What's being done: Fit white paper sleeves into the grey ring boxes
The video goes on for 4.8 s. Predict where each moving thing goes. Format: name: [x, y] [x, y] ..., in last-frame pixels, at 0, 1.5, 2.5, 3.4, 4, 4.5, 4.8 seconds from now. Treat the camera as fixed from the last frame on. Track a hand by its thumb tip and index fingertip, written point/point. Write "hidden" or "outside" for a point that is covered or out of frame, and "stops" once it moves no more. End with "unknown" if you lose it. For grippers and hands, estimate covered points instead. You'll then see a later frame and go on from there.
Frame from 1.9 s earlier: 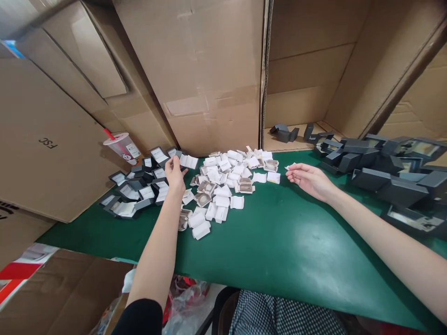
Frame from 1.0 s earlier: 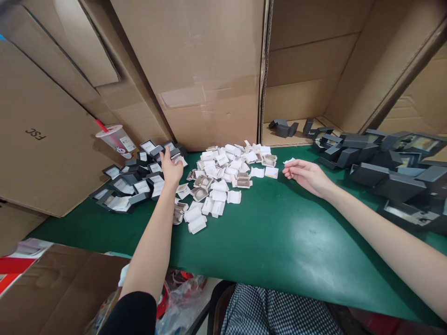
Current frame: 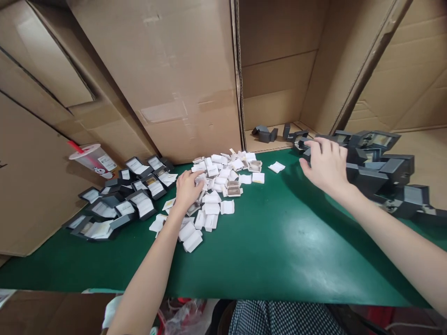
grey hinged ring box: hidden [323, 146] [322, 145] [278, 206] [280, 205] [263, 202] [256, 196]
folded white paper sleeve: [258, 178] [258, 178] [258, 178] [258, 178] [259, 175] [269, 173] [271, 173]
folded white paper sleeve: hidden [243, 180] [221, 173] [217, 169] hidden hidden hidden
left hand: [202, 181]/[204, 172] [235, 188]/[245, 190] [219, 180]/[219, 172] [225, 185]/[224, 173] [269, 214]/[276, 203] [256, 200]/[262, 191] [255, 200]/[256, 189]
right hand: [303, 159]/[306, 144] [318, 152]/[322, 143] [324, 144]/[320, 148] [270, 187]/[262, 187] [271, 185]/[262, 180] [274, 174]/[274, 172] [275, 174]/[278, 172]

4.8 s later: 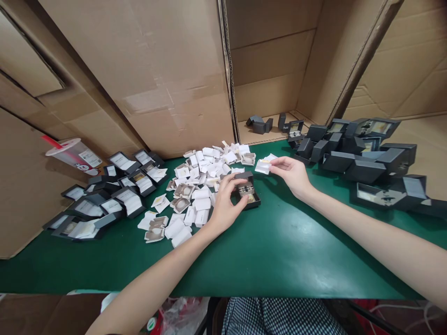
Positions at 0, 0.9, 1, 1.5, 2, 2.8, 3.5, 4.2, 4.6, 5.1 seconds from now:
folded white paper sleeve: [263, 167] [257, 187] [256, 190] [251, 191] [247, 188] [245, 189] [246, 190] [245, 192] stops
left hand: [246, 196]/[247, 184] [250, 197]/[248, 185] [251, 197]/[248, 187] [242, 189]/[243, 193] [238, 186]/[240, 186] [239, 187]/[234, 180] [243, 194]/[238, 175] [239, 192]/[238, 177] [239, 192]/[239, 178] [237, 194]/[243, 184]
right hand: [268, 168]/[271, 165] [257, 184]/[259, 177] [254, 187]/[256, 183] [251, 195]/[249, 184] [253, 190]/[251, 186] [252, 192]/[254, 195] [253, 190]/[257, 194] [249, 197]/[257, 208] [249, 198]/[253, 207] [249, 202]/[252, 210]

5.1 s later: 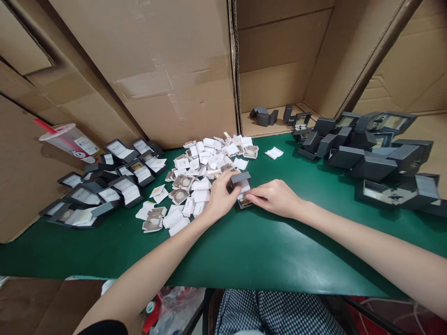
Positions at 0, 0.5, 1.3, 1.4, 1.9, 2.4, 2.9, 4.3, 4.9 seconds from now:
grey hinged ring box: [242, 189] [244, 189] [244, 189] [245, 188] [245, 189] [245, 189] [251, 197] [251, 196] [244, 190]
folded white paper sleeve: [243, 187] [242, 187] [243, 186] [243, 186] [243, 186] [243, 185] [250, 192] [251, 192] [245, 186]
folded white paper sleeve: [251, 152] [251, 152] [251, 152] [251, 152] [251, 152] [251, 152] [251, 152] [251, 152] [256, 159]
left hand: [237, 187]/[244, 178] [241, 194]/[245, 176] [241, 194]/[244, 178] [241, 193]/[244, 177] [241, 194]/[244, 176] [242, 192]/[240, 166] [250, 198]/[251, 172] [251, 194]/[253, 196] [244, 189]/[250, 187]
right hand: [249, 195]/[252, 204] [251, 192]/[246, 192] [251, 191]/[245, 188] [252, 191]/[245, 188] [252, 191]/[245, 187] [263, 174]/[260, 176] [273, 163]/[268, 156] [264, 170]/[253, 165] [262, 164]/[262, 162]

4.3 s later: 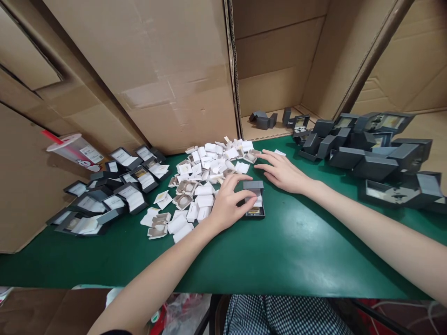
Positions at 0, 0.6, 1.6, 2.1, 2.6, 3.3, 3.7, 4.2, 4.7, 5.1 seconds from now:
grey hinged ring box: [254, 199] [247, 193] [245, 191] [247, 188] [249, 185] [252, 185] [253, 185] [253, 185] [252, 183] [251, 179]
folded white paper sleeve: [255, 195] [248, 190] [247, 188] [247, 185] [247, 183] hidden hidden hidden [252, 179] [254, 179]
folded white paper sleeve: [251, 156] [258, 162] [272, 178] [265, 178] [258, 187] [256, 191] [256, 192] [255, 194] [250, 192] [246, 187]
left hand: [254, 197]/[256, 199] [248, 192]/[253, 190] [240, 189]/[250, 188] [251, 195]/[252, 179] [256, 200]/[254, 177] [254, 201]/[256, 179] [256, 202]/[257, 180] [256, 202]/[257, 180] [249, 196]/[252, 177] [251, 194]/[252, 188]
right hand: [266, 173]/[255, 168] [264, 167]/[264, 165] [276, 184]/[267, 172] [269, 187]/[263, 173] [264, 192]/[255, 184] [262, 196]/[250, 188] [261, 201]/[251, 193] [260, 200]/[253, 194] [260, 196]/[256, 192] [261, 188]/[256, 190]

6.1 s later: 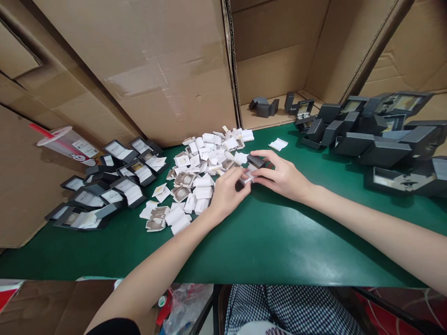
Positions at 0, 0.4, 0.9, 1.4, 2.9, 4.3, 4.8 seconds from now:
folded white paper sleeve: [246, 179] [246, 178] [250, 175] [250, 176] [256, 183] [253, 185] [253, 185]
left hand: [247, 182]/[249, 182] [248, 183]/[249, 182] [250, 181]/[248, 187] [249, 183]/[250, 187] [269, 211]/[261, 182] [226, 178]/[229, 166] [210, 175]/[219, 160]
right hand: [257, 178]/[253, 178] [256, 175]/[255, 176] [257, 175]/[257, 178] [259, 176]/[262, 181] [273, 158]/[269, 170] [272, 162]/[268, 154] [272, 163]/[269, 159]

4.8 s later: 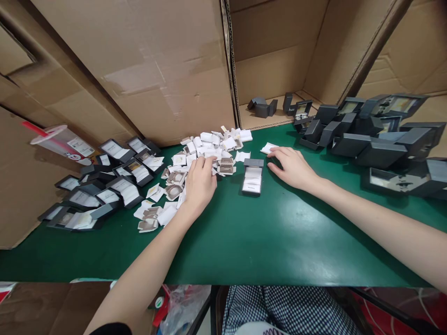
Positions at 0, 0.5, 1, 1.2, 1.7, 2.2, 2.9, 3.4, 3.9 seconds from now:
small white paper sleeve: hidden hidden hidden hidden hidden hidden [188, 149] [211, 159] [226, 168]
left hand: [208, 175]/[217, 160] [212, 172]/[215, 173] [205, 175]/[219, 168] [196, 168]/[209, 163] [200, 204]/[192, 180] [200, 171]/[190, 166] [189, 164]/[193, 159] [221, 167]/[223, 161] [239, 171]/[240, 167]
right hand: [270, 163]/[267, 159] [270, 164]/[267, 159] [272, 162]/[267, 158] [271, 163]/[267, 159] [271, 164]/[268, 161] [270, 165]/[268, 162] [271, 165]/[267, 163] [272, 162]/[267, 162] [263, 176]/[259, 164]

